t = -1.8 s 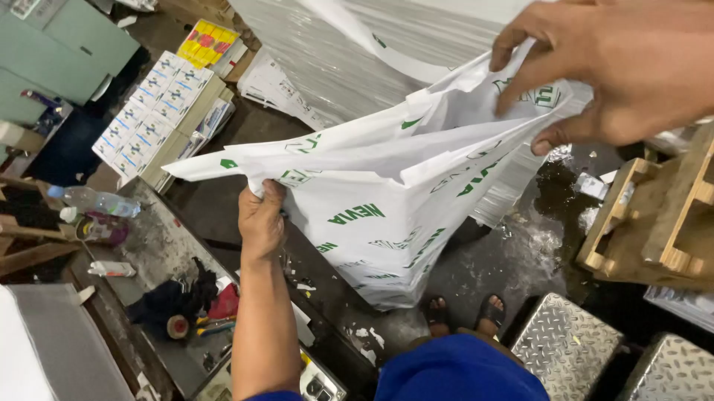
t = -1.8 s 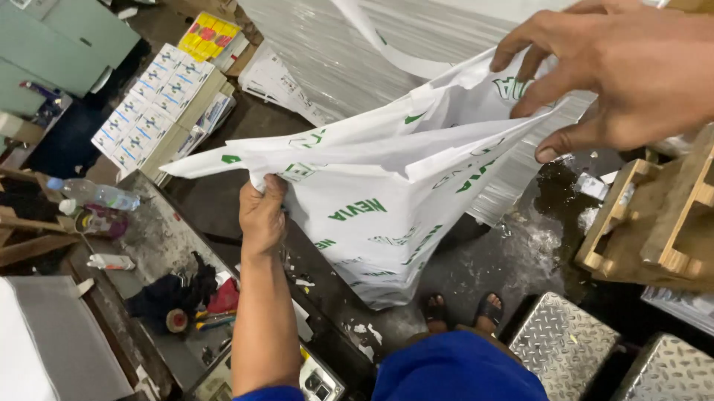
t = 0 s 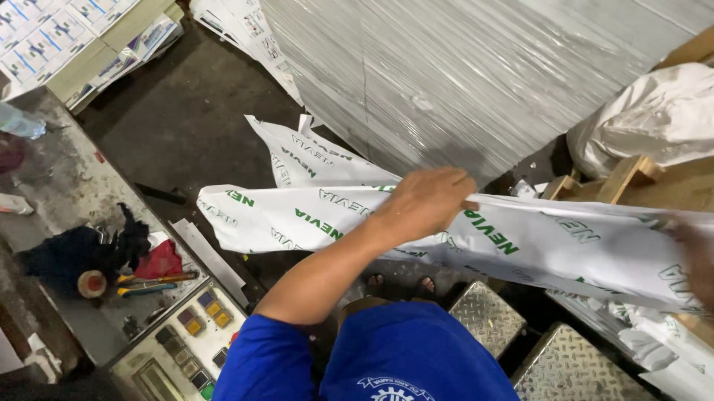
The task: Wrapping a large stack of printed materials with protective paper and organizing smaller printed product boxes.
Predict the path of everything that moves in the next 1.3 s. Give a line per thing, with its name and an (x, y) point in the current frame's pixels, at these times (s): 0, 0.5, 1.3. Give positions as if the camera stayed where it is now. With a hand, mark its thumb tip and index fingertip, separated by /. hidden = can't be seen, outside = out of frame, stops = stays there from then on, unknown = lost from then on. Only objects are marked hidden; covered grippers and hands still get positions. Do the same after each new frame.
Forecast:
white NEVIA wrapping paper sheet: (469, 232) (438, 219) (472, 248)
left hand: (475, 210)/(462, 198) (416, 208)/(424, 197) (439, 236)/(449, 231)
right hand: (605, 230)/(652, 177) (584, 273)/(567, 240) (527, 286)/(509, 257)

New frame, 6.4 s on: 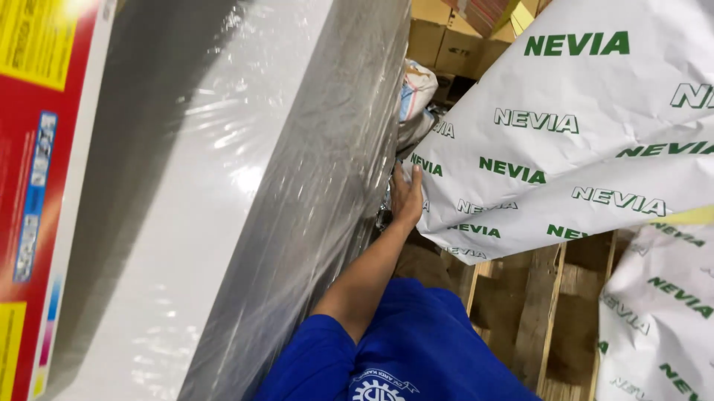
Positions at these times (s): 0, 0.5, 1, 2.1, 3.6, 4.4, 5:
white NEVIA wrapping paper sheet: (580, 134) (490, 236) (404, 191) (415, 168) (414, 174) (407, 197) (354, 234)
left hand: (418, 168)/(395, 163) (434, 187)/(419, 168) (355, 160)/(355, 152) (366, 149)/(364, 145) (368, 158)/(368, 149) (395, 254)/(400, 250) (318, 225)/(323, 224)

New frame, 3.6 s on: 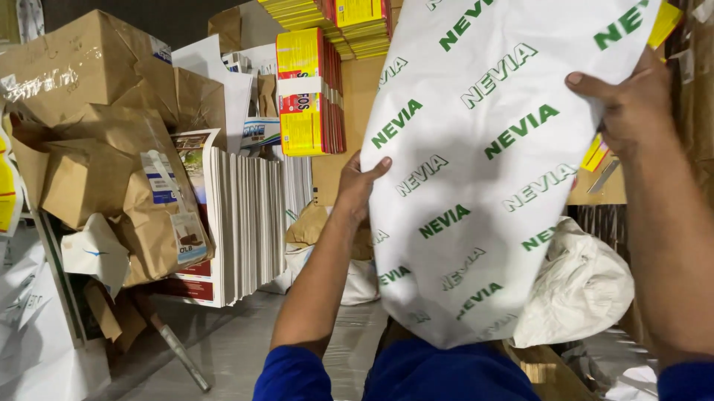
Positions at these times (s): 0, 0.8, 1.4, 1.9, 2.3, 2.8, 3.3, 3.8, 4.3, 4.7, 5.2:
white NEVIA wrapping paper sheet: (480, 156) (588, 166) (459, 274) (366, 242) (388, 233) (383, 230) (403, 228) (398, 287) (450, 309) (490, 279) (517, 216)
left hand: (392, 160)/(383, 151) (604, 285)/(622, 274) (404, 282)/(413, 276) (296, 200)/(279, 176) (267, 207)/(250, 180) (285, 183)/(274, 146) (323, 188)/(311, 155) (370, 302)/(373, 301) (453, 296)/(453, 285) (531, 270)/(528, 259) (401, 168)/(405, 161)
right hand: (567, 74)/(589, 34) (643, 304)/(644, 296) (645, 399)/(644, 368) (617, 337)/(622, 323) outside (578, 331)/(591, 296) (578, 333)/(584, 326) (586, 351)/(691, 354) (516, 343)/(514, 320) (569, 323)/(579, 286) unknown

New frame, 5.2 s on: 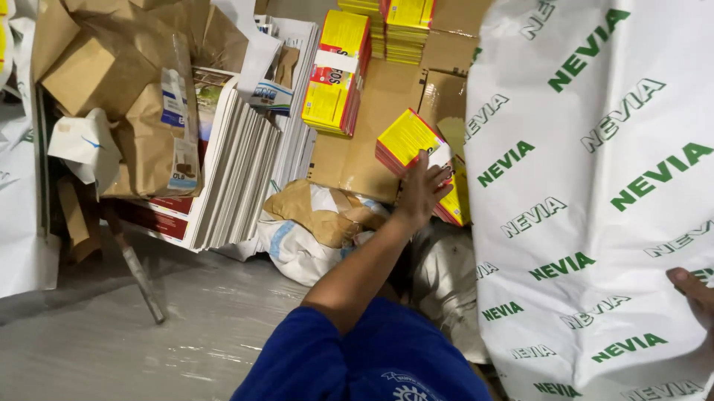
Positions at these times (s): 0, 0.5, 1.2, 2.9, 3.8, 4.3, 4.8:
white NEVIA wrapping paper sheet: (517, 214) (545, 174) (505, 178) (655, 246) (646, 259) (611, 247) (587, 241)
left hand: (422, 155)/(420, 154) (461, 166)/(459, 164) (437, 185)/(430, 193) (522, 260)/(525, 259) (529, 206)/(533, 195) (495, 212)/(498, 204) (472, 207)/(475, 199)

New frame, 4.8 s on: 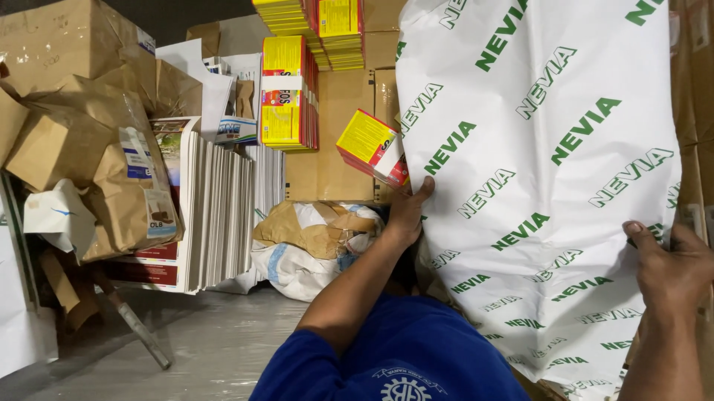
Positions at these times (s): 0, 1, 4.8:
white NEVIA wrapping paper sheet: (541, 184) (529, 184) (666, 124)
left hand: (430, 179)/(433, 172) (424, 181)/(423, 174) (637, 189)/outside
right hand: (630, 230)/(635, 232) (617, 228)/(623, 246) (635, 269)/(634, 276)

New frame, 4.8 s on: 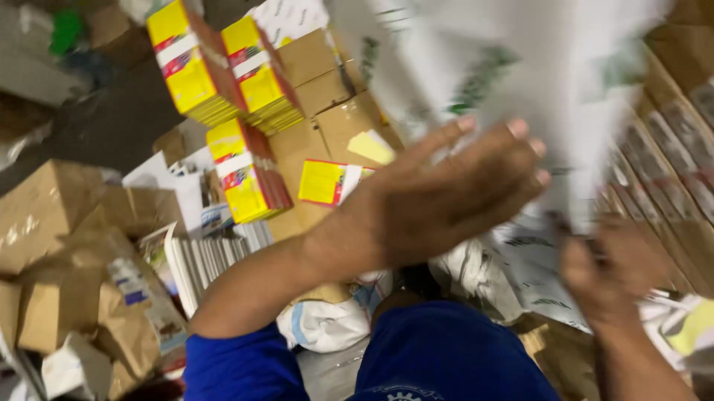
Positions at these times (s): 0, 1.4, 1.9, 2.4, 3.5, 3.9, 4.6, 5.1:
white NEVIA wrapping paper sheet: (524, 100) hidden hidden hidden (326, 234) (333, 230) (353, 193) (355, 201)
thin metal cutter blade: hidden (489, 154) (483, 153) (551, 172) (492, 251) (481, 258) (487, 252) (493, 250)
right hand: (561, 234)/(564, 240) (484, 182)/(477, 169) (484, 165)/(493, 157) (544, 188)/(547, 176) (489, 256)/(489, 257) (477, 264)/(474, 259) (493, 262)/(488, 251) (511, 261)/(497, 248)

